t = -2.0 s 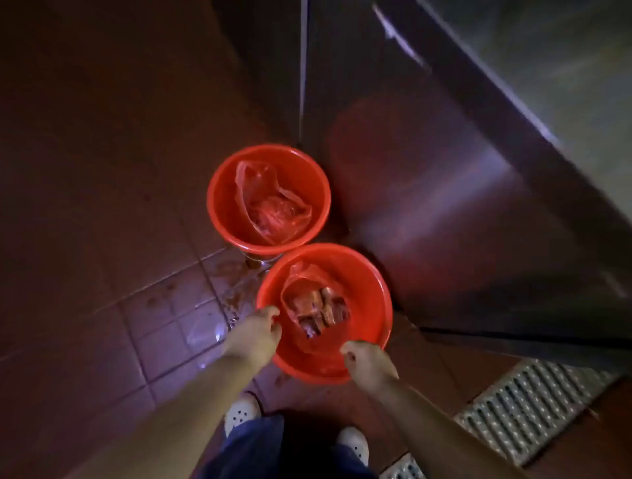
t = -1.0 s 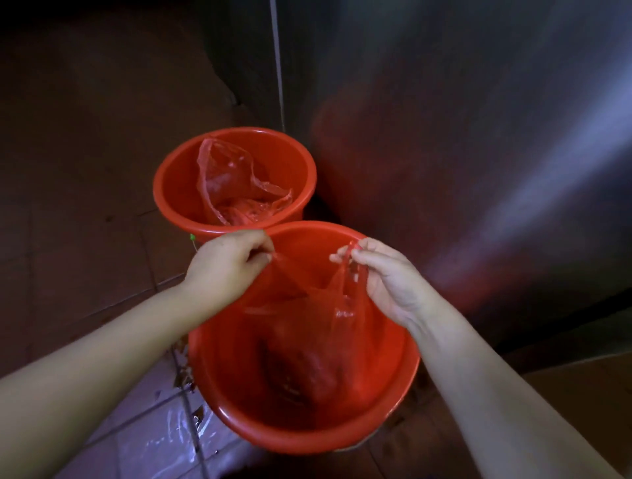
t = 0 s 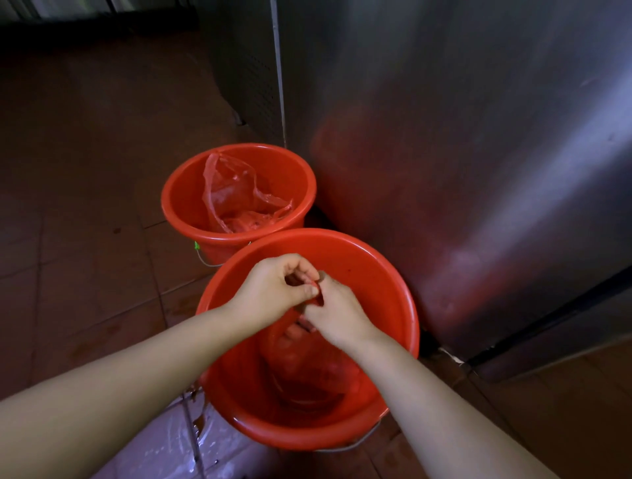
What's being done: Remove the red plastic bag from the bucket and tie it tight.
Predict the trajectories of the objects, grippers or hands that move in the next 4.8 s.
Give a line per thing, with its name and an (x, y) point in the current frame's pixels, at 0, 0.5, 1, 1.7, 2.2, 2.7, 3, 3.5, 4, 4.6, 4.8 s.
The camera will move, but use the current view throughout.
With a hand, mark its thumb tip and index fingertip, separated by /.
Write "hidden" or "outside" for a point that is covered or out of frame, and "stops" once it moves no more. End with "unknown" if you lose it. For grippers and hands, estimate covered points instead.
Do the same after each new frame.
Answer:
red plastic bag: (308, 356) (312, 351) (307, 348) (305, 355) (300, 329) (296, 355) stops
red plastic bag: (240, 198) (240, 198) (240, 198) (240, 198) (240, 198) (240, 198) (240, 198) (240, 198) (139, 325) (140, 331) (140, 346)
red plastic bucket: (239, 198) (239, 198) (239, 198) (239, 198) (239, 198) (239, 198) (224, 200) (89, 301) (86, 323) stops
left hand: (314, 291)/(318, 281) (302, 299)/(304, 294) (304, 292)/(319, 284) (261, 297)/(259, 293) (188, 281)/(193, 281) (215, 243)/(220, 229) (207, 252)/(207, 240) (159, 343)/(153, 332) (6, 335)/outside outside outside
right hand: (302, 302)/(299, 284) (313, 288)/(309, 284) (328, 305)/(319, 299) (335, 306)/(354, 306) (401, 308)/(420, 316) (322, 293)/(346, 300) (302, 272)/(324, 278) (191, 262)/(195, 266) (138, 311)/(131, 269) (62, 233)/(63, 239) (65, 308)/(68, 261)

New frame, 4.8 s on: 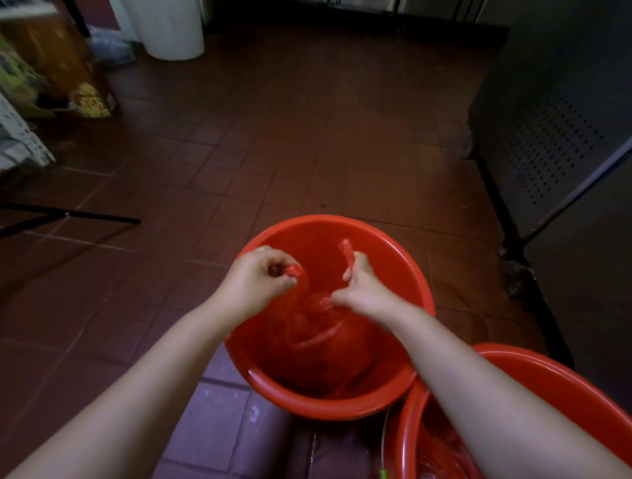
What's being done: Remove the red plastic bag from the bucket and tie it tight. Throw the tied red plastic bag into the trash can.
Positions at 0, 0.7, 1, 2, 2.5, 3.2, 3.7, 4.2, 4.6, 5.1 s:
red plastic bag: (441, 458) (441, 458) (441, 458) (441, 458) (441, 458) (441, 458) outside outside hidden outside
red plastic bag: (318, 338) (322, 342) (321, 348) (323, 344) (314, 320) (332, 357) (341, 339) (383, 237) outside outside
left hand: (292, 282)/(302, 271) (307, 268)/(310, 271) (309, 299)/(319, 288) (268, 281)/(265, 287) (217, 281)/(208, 287) (326, 331)/(314, 331) (330, 308)/(322, 311) outside unknown
right hand: (326, 297)/(340, 252) (328, 274)/(321, 283) (329, 311)/(332, 295) (354, 299)/(353, 296) (412, 302)/(413, 305) (449, 403)/(447, 399) (552, 476)/outside unknown

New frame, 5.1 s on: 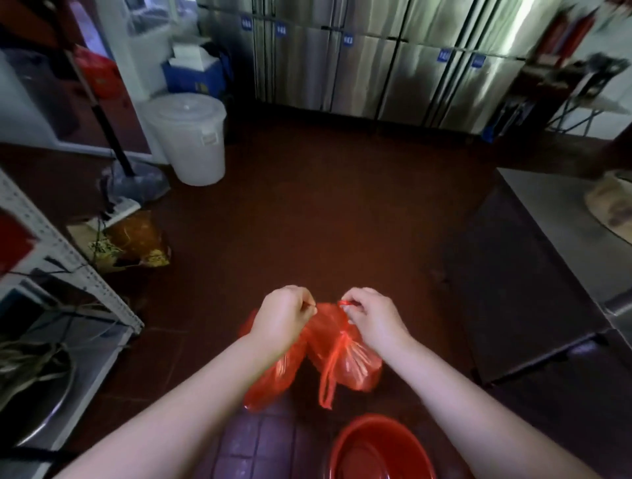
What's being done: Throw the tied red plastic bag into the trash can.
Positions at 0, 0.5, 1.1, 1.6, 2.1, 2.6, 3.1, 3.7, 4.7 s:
red plastic bag: (346, 356) (291, 210) (260, 107) (228, 98) (205, 90) (183, 90) (181, 95) (173, 49) (176, 71)
red plastic bag: (272, 367) (248, 229) (245, 134) (226, 116) (216, 105) (201, 104) (199, 107) (193, 60) (190, 80)
white round trash can lid: (184, 108) (184, 108) (184, 108) (184, 108) (184, 108) (184, 108) (186, 104) (176, 75) (169, 60)
left hand: (313, 307)/(313, 307) (266, 175)/(265, 174) (240, 106)/(242, 105) (215, 100)/(216, 99) (196, 96)/(197, 96) (191, 107)/(192, 102) (192, 110)/(191, 107) (177, 58)/(177, 53) (179, 74)/(177, 76)
right hand: (343, 310)/(338, 311) (266, 166)/(262, 167) (254, 102)/(250, 98) (260, 75)/(257, 79) (230, 74)/(230, 80) (213, 96)/(215, 100) (218, 110)/(212, 110) (188, 50)/(188, 47) (184, 39)/(185, 41)

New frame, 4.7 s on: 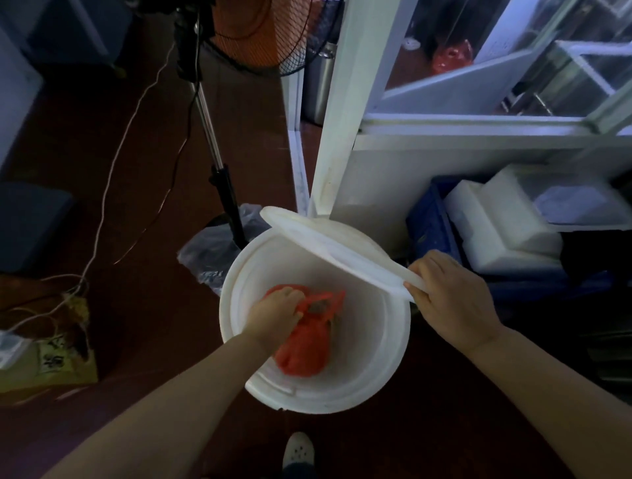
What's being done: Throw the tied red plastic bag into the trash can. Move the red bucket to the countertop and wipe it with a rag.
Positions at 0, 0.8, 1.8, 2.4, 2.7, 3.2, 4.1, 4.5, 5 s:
white round trash can lid: (341, 251) (302, 346) (312, 312) (312, 316) (312, 316) hidden hidden hidden hidden
left hand: (302, 307)/(303, 299) (249, 408)/(264, 377) (238, 367)/(255, 343) (143, 439)/(142, 418) outside unknown
right hand: (408, 282)/(415, 280) (312, 445)/(305, 421) (340, 405)/(337, 394) (304, 393)/(295, 387) outside/(60, 473) unknown

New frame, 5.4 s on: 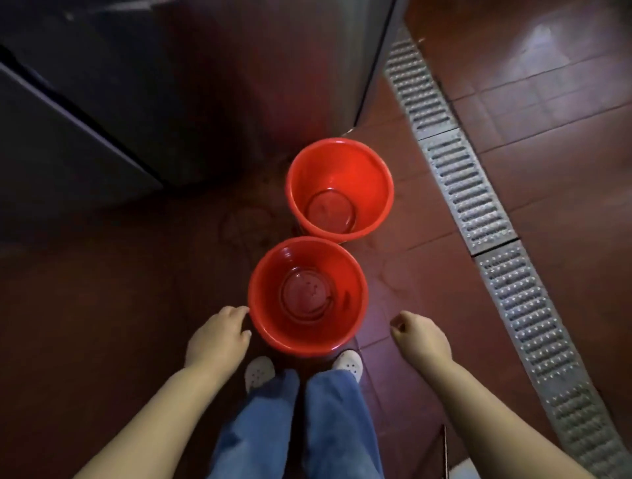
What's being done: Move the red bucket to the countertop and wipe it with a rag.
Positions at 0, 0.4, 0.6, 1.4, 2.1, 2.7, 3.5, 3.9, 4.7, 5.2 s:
red plastic bucket: (307, 295) (308, 298) (307, 299) (405, 239) outside outside outside outside outside outside
left hand: (250, 327)/(247, 303) (251, 322)/(245, 302) (259, 322)/(251, 305) (320, 262)/(309, 223) outside outside outside outside outside outside
right hand: (397, 324)/(393, 325) (350, 305)/(360, 295) (352, 305)/(359, 295) (556, 298)/(556, 257) outside outside outside outside outside outside

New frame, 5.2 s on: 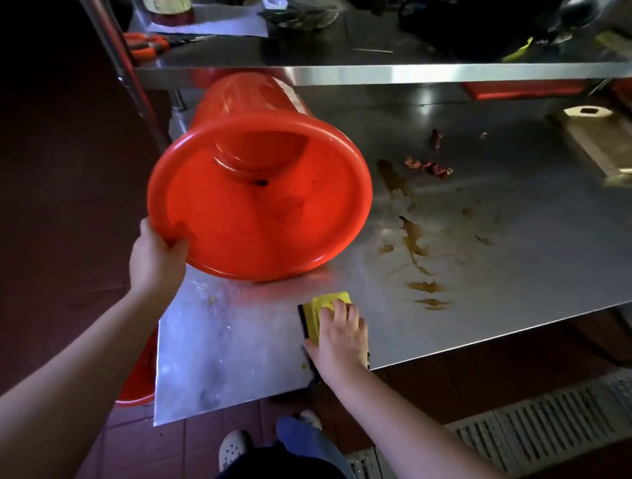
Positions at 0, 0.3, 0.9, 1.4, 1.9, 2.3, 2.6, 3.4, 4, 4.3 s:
red plastic bucket: (259, 183) (246, 207) (236, 210) (233, 209) (228, 203) (223, 200) (220, 201) (218, 196) (227, 204) (211, 211)
yellow rag with black edge: (327, 316) (327, 314) (200, 276) (267, 263) (266, 244) (208, 237) (270, 223) (231, 205) (238, 257) (221, 267)
left hand: (182, 234)/(162, 230) (152, 256)/(137, 246) (138, 272)/(127, 257) (149, 271)/(129, 253) (141, 271)/(134, 251) (142, 264)/(134, 240) (139, 266)/(124, 239) (138, 260)/(128, 246) (141, 258)/(125, 234) (111, 248)/(102, 220)
right hand: (305, 359)/(324, 328) (311, 349)/(313, 321) (190, 295)/(178, 278) (253, 282)/(248, 256) (251, 265)/(238, 237) (176, 254)/(179, 226) (258, 240)/(250, 218) (205, 215)/(209, 193) (212, 279)/(209, 247) (217, 293)/(193, 257)

